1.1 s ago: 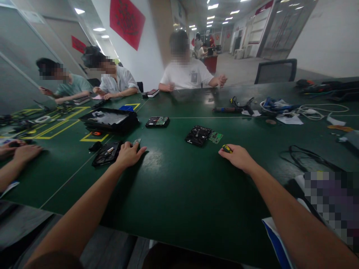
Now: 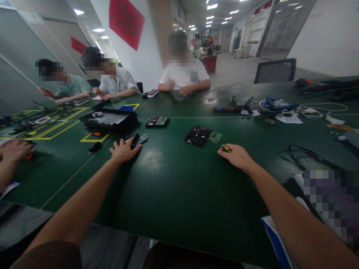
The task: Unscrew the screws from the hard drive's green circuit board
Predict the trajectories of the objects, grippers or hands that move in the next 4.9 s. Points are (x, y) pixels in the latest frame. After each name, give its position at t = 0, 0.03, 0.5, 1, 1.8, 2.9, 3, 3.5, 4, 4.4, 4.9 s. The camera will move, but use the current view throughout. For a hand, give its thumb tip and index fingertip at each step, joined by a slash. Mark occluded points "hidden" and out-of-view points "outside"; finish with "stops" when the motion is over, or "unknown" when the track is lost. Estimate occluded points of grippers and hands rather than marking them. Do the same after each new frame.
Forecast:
small green circuit board: (144, 138) (144, 138) (160, 133) stops
open hard drive with silver parts: (127, 145) (128, 144) (145, 138) stops
black hard drive: (198, 135) (198, 135) (198, 135) (198, 135) (183, 144) (206, 166) (210, 167) (208, 167) (205, 164) stops
square green circuit board: (215, 137) (215, 137) (215, 137) (215, 137) (214, 137) (223, 148) (224, 147) (225, 148) (226, 148) (220, 149) (210, 157)
yellow and black screwdriver: (227, 149) (226, 149) (226, 148) (226, 149) (219, 149) (227, 149) (228, 148) (232, 147) (242, 153) (238, 154) (224, 150)
left hand: (141, 144)/(133, 137) (141, 144)/(134, 138) (158, 140)/(151, 133) (191, 138)/(186, 128) (188, 154)/(181, 139) (205, 182)/(208, 155) (209, 184)/(211, 155) (208, 182)/(212, 156) (204, 176)/(206, 152) stops
right hand: (218, 151)/(220, 152) (218, 151)/(220, 152) (218, 151)/(220, 152) (219, 150)/(221, 153) (214, 150)/(213, 141) (217, 151)/(226, 144) (218, 151)/(227, 145) (226, 147)/(228, 144) (232, 146)/(231, 142) (227, 149)/(222, 140) (218, 156)/(212, 146)

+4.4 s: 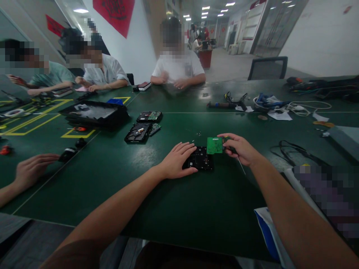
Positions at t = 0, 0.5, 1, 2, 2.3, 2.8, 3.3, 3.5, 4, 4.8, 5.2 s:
square green circuit board: (215, 145) (205, 153) (203, 153) (204, 156) (204, 154) (204, 154) (204, 152) (204, 152) (204, 153) (204, 154) (203, 155)
yellow and black screwdriver: (233, 149) (219, 145) (217, 147) (215, 149) (216, 147) (215, 149) (216, 150) stops
left hand: (197, 171)/(199, 147) (197, 170)/(200, 147) (196, 171)/(201, 150) (196, 170)/(201, 150) (196, 170)/(201, 153) (199, 167)/(200, 149) (196, 160)/(199, 148) (195, 163)/(200, 152) stops
right hand: (223, 145)/(218, 136) (213, 152)/(207, 141) (211, 153)/(208, 144) (209, 151)/(207, 146) (208, 151)/(206, 146) (209, 150)/(206, 147) (208, 149)/(206, 146) (208, 149)/(206, 146) (208, 149)/(206, 146) (208, 152)/(207, 147) (210, 152)/(208, 147)

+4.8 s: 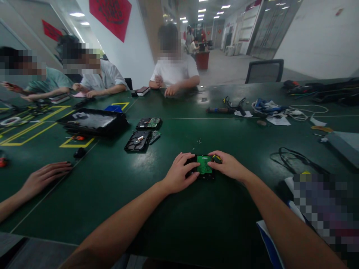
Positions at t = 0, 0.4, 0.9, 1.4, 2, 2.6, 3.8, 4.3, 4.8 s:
left hand: (197, 174)/(200, 164) (197, 174)/(200, 164) (196, 172)/(199, 163) (197, 174)/(200, 164) (200, 182)/(202, 165) (195, 167)/(198, 157) (197, 139)/(198, 140) (201, 141)/(203, 140) (199, 141)/(200, 141)

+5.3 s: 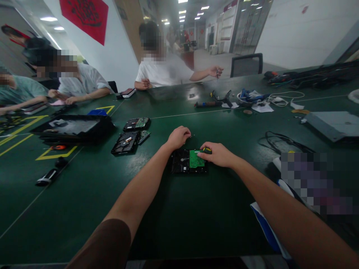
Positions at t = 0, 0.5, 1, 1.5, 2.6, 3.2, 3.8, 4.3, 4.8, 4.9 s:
left hand: (190, 135)/(190, 135) (190, 134)/(191, 135) (192, 131)/(194, 130) (193, 132)/(195, 131) (192, 131)/(193, 132) (195, 135)/(196, 136) (194, 136)/(195, 136) (189, 129)/(191, 128) (191, 132)/(195, 131) (194, 132)/(197, 131)

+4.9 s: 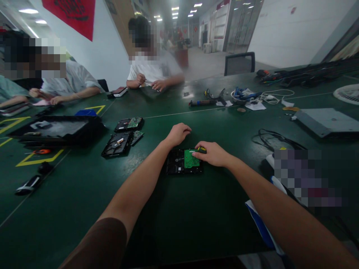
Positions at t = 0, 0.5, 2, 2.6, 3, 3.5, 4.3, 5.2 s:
yellow and black screwdriver: (201, 149) (201, 150) (201, 150) (201, 150) (202, 150) (202, 150) (214, 140) (214, 140)
left hand: (188, 131)/(191, 131) (189, 131)/(191, 133) (185, 134)/(188, 135) (185, 134)/(187, 134) (185, 132)/(187, 131) (184, 131)/(186, 131) (205, 130)/(205, 129) (205, 132)/(203, 132)
right hand: (193, 153)/(195, 150) (193, 153)/(195, 150) (193, 153)/(195, 150) (193, 153)/(195, 150) (193, 153)/(195, 150) (193, 153)/(196, 150) (202, 135)/(205, 133) (203, 133)/(205, 135)

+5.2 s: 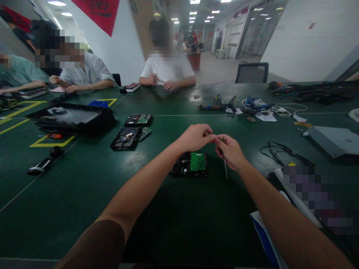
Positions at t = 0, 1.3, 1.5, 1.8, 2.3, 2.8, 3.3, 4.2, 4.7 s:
black hard drive: (190, 164) (194, 161) (194, 162) (195, 162) (194, 163) (195, 162) (195, 162) (197, 163) (209, 177)
square green circuit board: (198, 161) (203, 164) (202, 164) (202, 165) (201, 166) (202, 165) (203, 165) (203, 170) (209, 190)
yellow and black screwdriver: (223, 146) (218, 153) (217, 155) (216, 152) (217, 152) (218, 151) (219, 151) (222, 147) (218, 151)
left hand: (215, 137)/(213, 136) (187, 171)/(195, 164) (191, 178)/(196, 166) (198, 181)/(195, 167) (199, 183)/(196, 160) (199, 183)/(196, 159) (199, 183)/(198, 160) (198, 186)/(207, 168) (207, 208)/(208, 193)
right hand: (213, 138)/(214, 140) (209, 155)/(211, 156) (208, 159)/(211, 159) (206, 155)/(209, 155) (206, 154)/(208, 155) (208, 155)/(209, 154) (207, 151)/(209, 153) (211, 146)/(212, 147) (207, 153)/(209, 154)

